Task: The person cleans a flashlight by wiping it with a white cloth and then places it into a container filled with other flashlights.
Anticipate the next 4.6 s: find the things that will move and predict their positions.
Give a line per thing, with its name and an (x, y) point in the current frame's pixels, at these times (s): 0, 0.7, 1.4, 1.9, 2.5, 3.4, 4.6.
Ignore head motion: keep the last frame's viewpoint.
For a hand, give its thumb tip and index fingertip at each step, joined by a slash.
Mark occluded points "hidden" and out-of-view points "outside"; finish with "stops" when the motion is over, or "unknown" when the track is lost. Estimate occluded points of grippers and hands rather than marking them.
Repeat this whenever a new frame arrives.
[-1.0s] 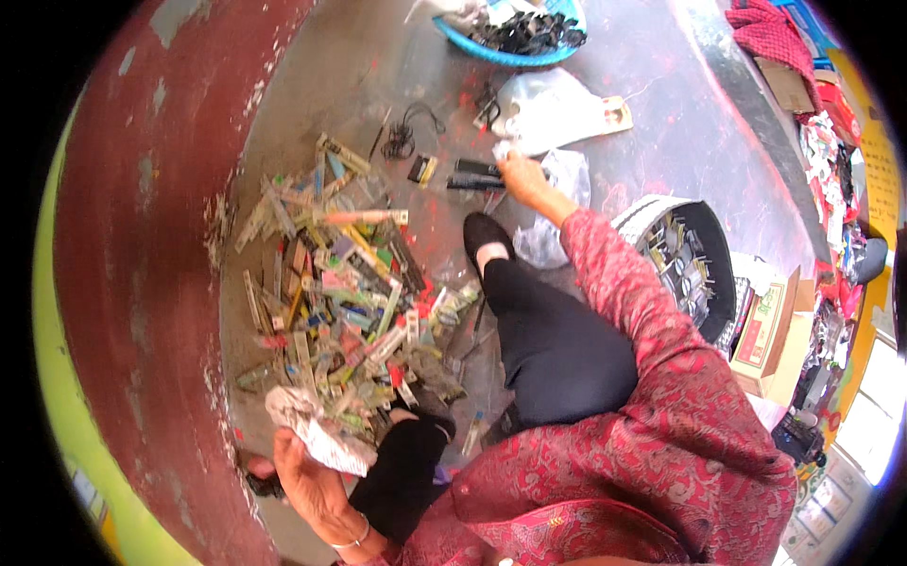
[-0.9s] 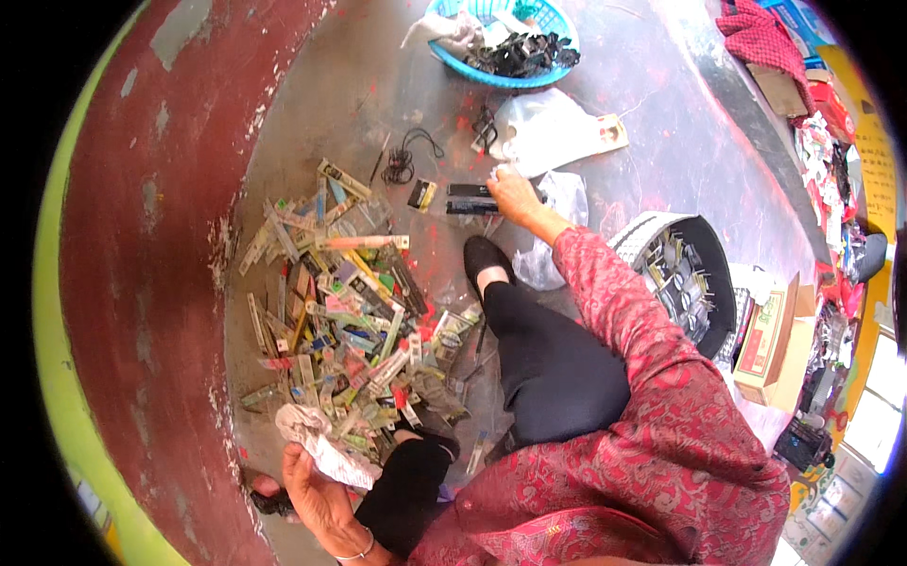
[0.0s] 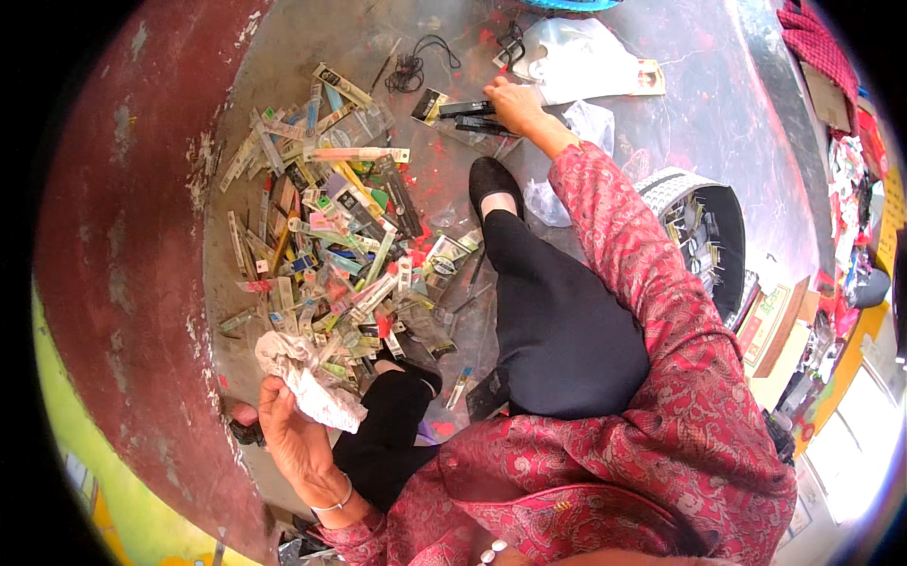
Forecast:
white cloth: (308, 379) (307, 376) (336, 341) (279, 332) (300, 310) (364, 314) (365, 327)
slim black flashlight box: (485, 127) (483, 126) (337, 229) (322, 321) (286, 283) (314, 244) (332, 356)
left hand: (287, 395)/(278, 376) (285, 390)/(276, 376) (333, 346)/(311, 327) (280, 342)/(255, 333) (299, 322)/(272, 316) (369, 334)/(364, 324) (292, 332)/(322, 338)
right hand: (496, 106)/(492, 97) (505, 132)/(505, 123) (352, 229)/(354, 237) (351, 332)/(353, 323) (336, 318)/(321, 300) (344, 262)/(330, 257) (359, 325)/(321, 309)

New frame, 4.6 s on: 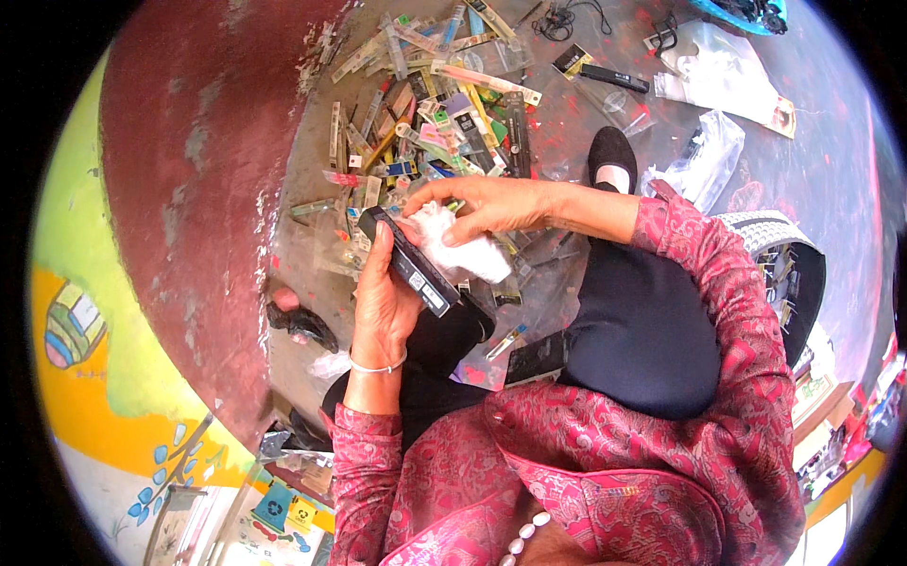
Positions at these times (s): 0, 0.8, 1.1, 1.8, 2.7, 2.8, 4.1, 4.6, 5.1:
white cloth: (456, 243) (414, 266) (448, 188) (616, 139) (451, 185) (451, 185) hidden hidden hidden
slim black flashlight box: (410, 262) (373, 249) (387, 249) (395, 251) (368, 272) (368, 275) (409, 243) (442, 201) (805, 287)
slim black flashlight box: (614, 78) (614, 78) (614, 78) (614, 78) (614, 78) (614, 78) (420, 224) (462, 187) (815, 311)
left hand: (378, 224)/(407, 240) (330, 228)/(370, 222) (344, 213)/(385, 209) (366, 224)/(388, 222) (331, 250)/(359, 242) (330, 253)/(358, 243) (395, 217)/(410, 194) (397, 209)/(431, 151) (443, 193)/(469, 173)
right hand: (450, 240)/(413, 213) (444, 298)/(417, 295) (468, 182)/(406, 165) (618, 116)/(609, 105) (489, 131)/(481, 120) (504, 113)/(498, 102) (434, 264)/(442, 243) (470, 239)/(473, 212) (795, 302)/(789, 292)

